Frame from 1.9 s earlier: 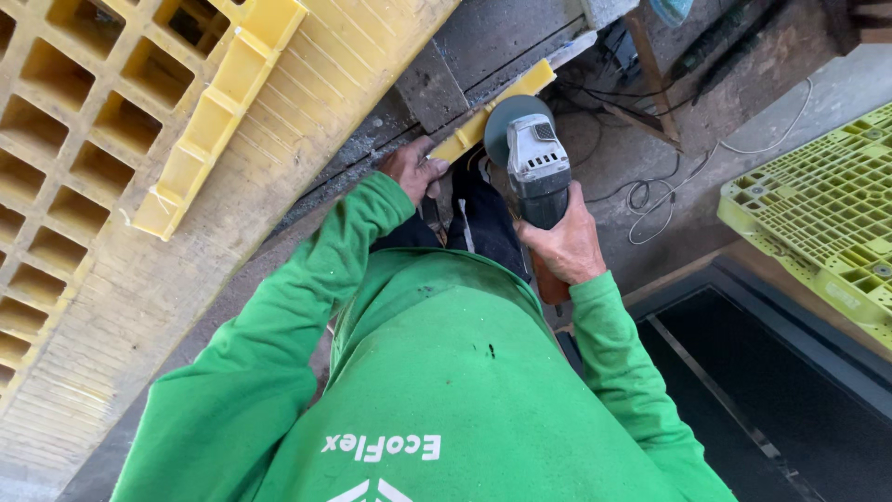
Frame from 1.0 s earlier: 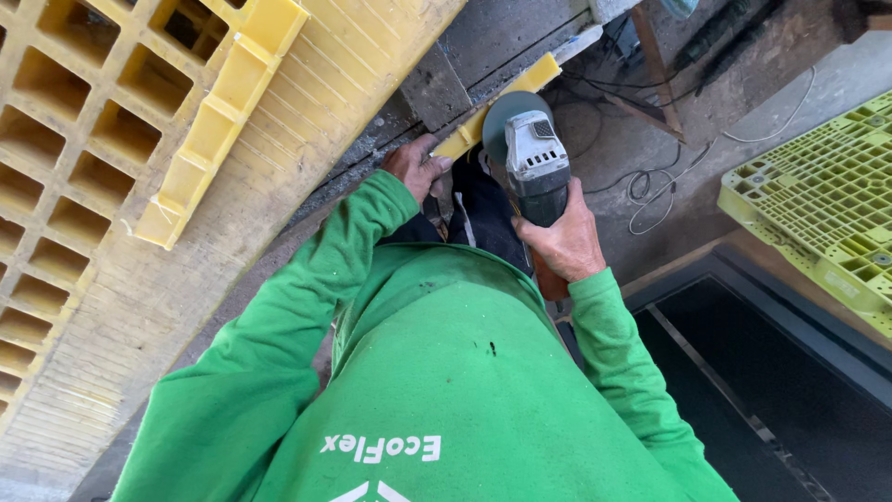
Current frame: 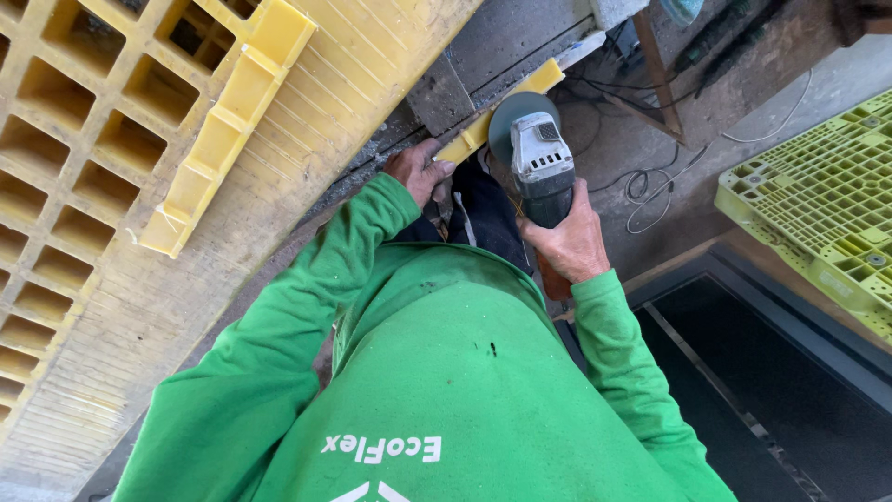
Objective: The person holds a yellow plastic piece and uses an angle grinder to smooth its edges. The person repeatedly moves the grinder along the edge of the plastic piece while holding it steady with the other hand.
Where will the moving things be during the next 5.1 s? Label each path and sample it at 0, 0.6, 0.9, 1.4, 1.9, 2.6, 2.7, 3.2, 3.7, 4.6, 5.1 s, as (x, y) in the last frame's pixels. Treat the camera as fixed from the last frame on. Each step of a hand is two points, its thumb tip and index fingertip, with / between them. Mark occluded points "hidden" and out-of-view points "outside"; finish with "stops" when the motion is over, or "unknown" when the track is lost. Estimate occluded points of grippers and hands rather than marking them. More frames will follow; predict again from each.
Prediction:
angle grinder: (544, 177) (557, 173) (559, 163) (547, 174) (539, 169) (564, 145) (547, 155) (533, 176) (531, 172) (536, 183) (557, 160)
left hand: (449, 166)/(447, 153) (449, 165)/(448, 150) (448, 165)/(446, 147) (449, 162)/(446, 147) (448, 164)/(440, 144) (448, 162)/(445, 144) (449, 158)/(445, 137) (449, 151)/(441, 133) (447, 152)/(442, 133) (448, 148)/(445, 135) (441, 151)/(436, 140)
right hand: (521, 221)/(558, 189) (535, 216)/(571, 183) (539, 209)/(578, 174) (531, 216)/(569, 173) (523, 215)/(562, 167) (542, 192)/(585, 151) (534, 204)/(573, 155) (523, 216)/(560, 169) (525, 214)/(560, 165) (527, 223)/(562, 174) (538, 205)/(576, 162)

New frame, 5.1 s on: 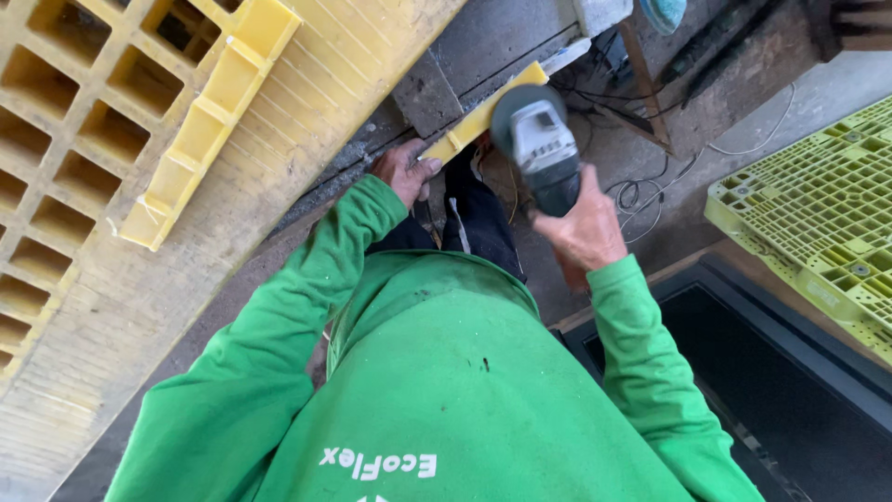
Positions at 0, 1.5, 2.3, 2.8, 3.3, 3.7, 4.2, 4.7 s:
angle grinder: (549, 169) (576, 197) (579, 188) (580, 186) (584, 195) (584, 199) (569, 187) (562, 182)
yellow ribbed plastic strip: (479, 119) (460, 128) (428, 175) (404, 113) (444, 112) (477, 133) (475, 136) (477, 141)
left hand: (436, 161)/(432, 151) (421, 159)/(407, 124) (469, 222)/(460, 203) (443, 98)/(451, 103) (419, 138)/(400, 105) (446, 167)/(441, 157) (452, 156)/(434, 169) (456, 165)/(441, 178)
right hand: (531, 213)/(569, 170) (546, 232)/(568, 195) (548, 224)/(571, 185) (551, 224)/(573, 184) (549, 227)/(572, 193) (544, 227)/(575, 194) (537, 217)/(562, 185) (530, 214)/(556, 180)

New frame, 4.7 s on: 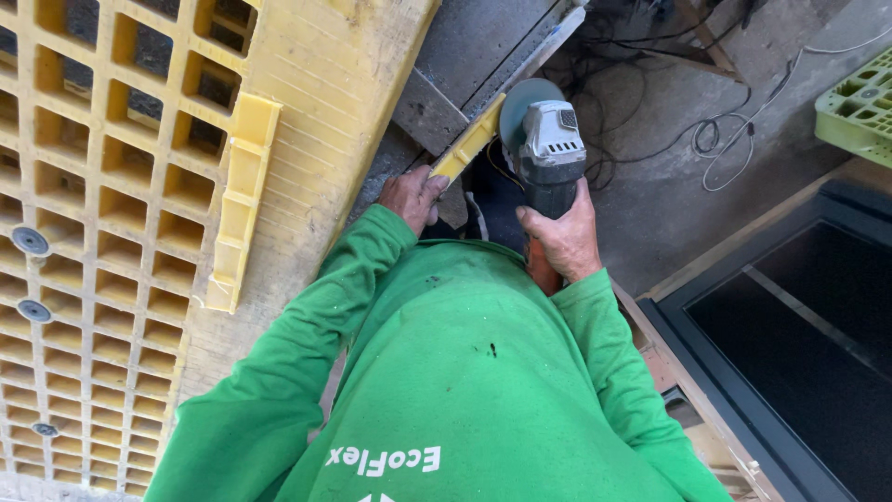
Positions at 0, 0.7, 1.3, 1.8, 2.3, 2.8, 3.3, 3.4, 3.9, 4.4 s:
yellow ribbed plastic strip: (463, 149) (464, 149) (464, 148) (465, 147) (472, 141) (480, 141) stops
left hand: (445, 177)/(436, 192) (446, 177)/(439, 191) (446, 177)/(438, 192) (446, 177)/(439, 191) (450, 176)/(446, 183) (463, 178)/(454, 190) (465, 179)/(458, 194) stops

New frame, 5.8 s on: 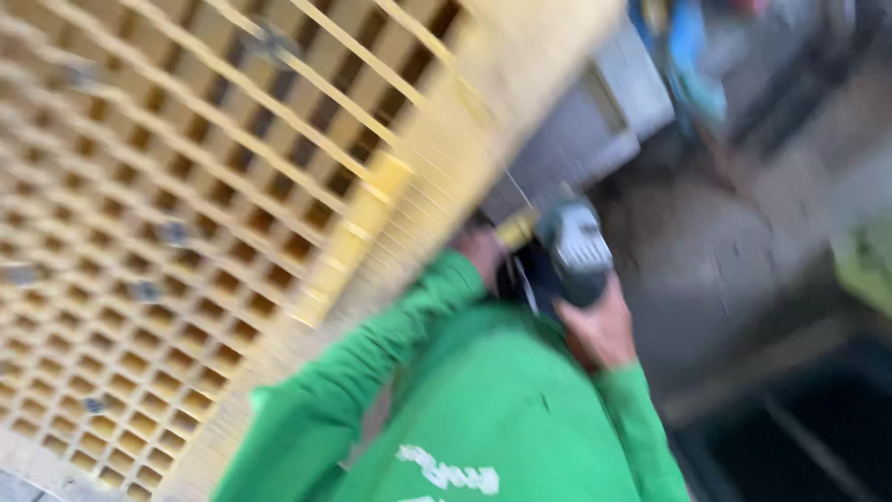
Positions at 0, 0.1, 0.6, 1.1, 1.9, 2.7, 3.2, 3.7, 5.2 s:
angle grinder: (580, 264) (591, 256) (571, 257) (576, 252) (586, 246) (610, 264) (581, 259) (558, 257) (570, 242)
yellow ribbed plastic strip: (516, 230) (527, 222) (514, 219) (517, 219) (522, 214) (530, 221) (513, 202) (517, 206) (511, 213)
left hand: (504, 244)/(495, 245) (506, 237)/(498, 239) (506, 233)/(498, 230) (505, 232)/(497, 229) (494, 234)/(487, 230) (506, 244)/(496, 245) (488, 236)/(483, 241) (496, 242)/(500, 222) (492, 246)/(492, 250)
right hand: (555, 297)/(597, 251) (561, 286)/(598, 257) (551, 289)/(585, 260) (554, 287)/(588, 261) (561, 282)/(601, 254) (579, 285)/(605, 260) (555, 297)/(579, 259) (542, 296)/(568, 263) (549, 286)/(578, 251)

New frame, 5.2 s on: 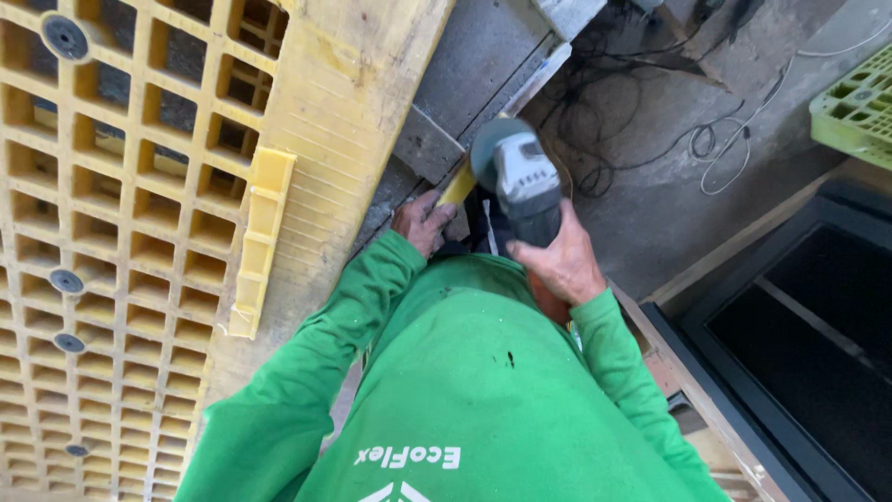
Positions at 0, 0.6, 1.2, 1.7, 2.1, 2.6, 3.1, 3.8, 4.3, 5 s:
angle grinder: (530, 199) (524, 217) (525, 224) (526, 204) (528, 196) (537, 191) (530, 190) (539, 188) (543, 214) (534, 213)
yellow ribbed plastic strip: (467, 173) (470, 175) (469, 183) (474, 156) (474, 160) (476, 159) (474, 160) (475, 153) (485, 151) (489, 153)
left hand: (452, 213)/(453, 215) (452, 212)/(449, 204) (450, 208)/(449, 204) (452, 189)/(446, 191) (455, 191)/(446, 187) (454, 192)/(448, 196) (454, 191)/(448, 190) (451, 192)/(447, 196) (455, 195)/(460, 196) (463, 199)/(459, 197)
right hand: (512, 251)/(540, 207) (512, 258)/(538, 209) (515, 253)/(543, 205) (516, 250)/(547, 205) (516, 242)/(549, 194) (521, 234)/(556, 191) (518, 237)/(552, 189) (523, 236)/(559, 195) (523, 254)/(555, 221) (517, 255)/(548, 218)

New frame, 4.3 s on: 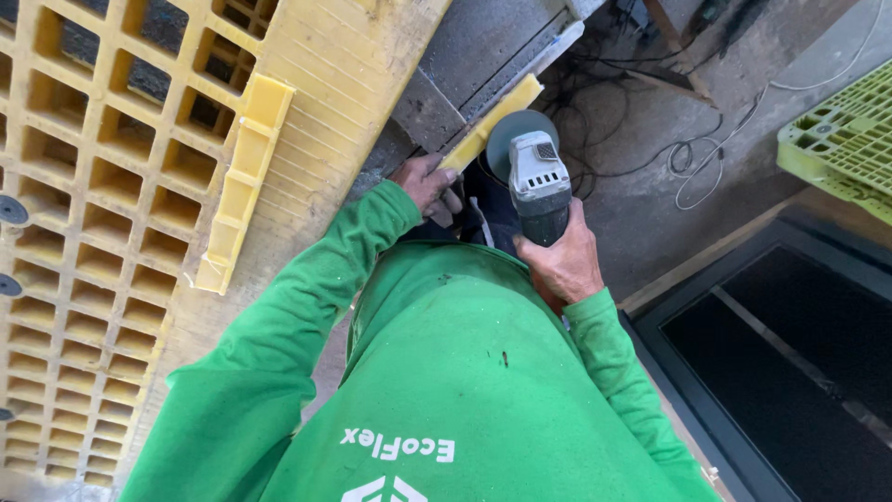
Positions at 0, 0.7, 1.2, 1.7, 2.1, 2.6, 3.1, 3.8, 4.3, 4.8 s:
angle grinder: (539, 197) (530, 195) (537, 191) (536, 186) (555, 167) (528, 188) (565, 164) (537, 185) (545, 171) (567, 207)
yellow ribbed plastic strip: (484, 130) (487, 132) (485, 126) (485, 127) (486, 128) (482, 134) (484, 136) (479, 130) (474, 137) (452, 142)
left hand: (451, 172)/(454, 175) (457, 178)/(453, 176) (458, 174)/(455, 180) (460, 174)/(458, 183) (459, 175)/(457, 181) (460, 173)/(454, 167) (452, 176)/(444, 185) (449, 169)/(445, 188) (447, 176)/(441, 194) (416, 166)/(402, 170)
right hand: (517, 236)/(550, 205) (511, 236)/(544, 202) (515, 233)/(549, 199) (521, 228)/(555, 191) (530, 220)/(566, 180) (523, 229)/(557, 181) (541, 211)/(579, 173) (521, 229)/(555, 187) (525, 224)/(564, 180) (569, 216)/(553, 209)

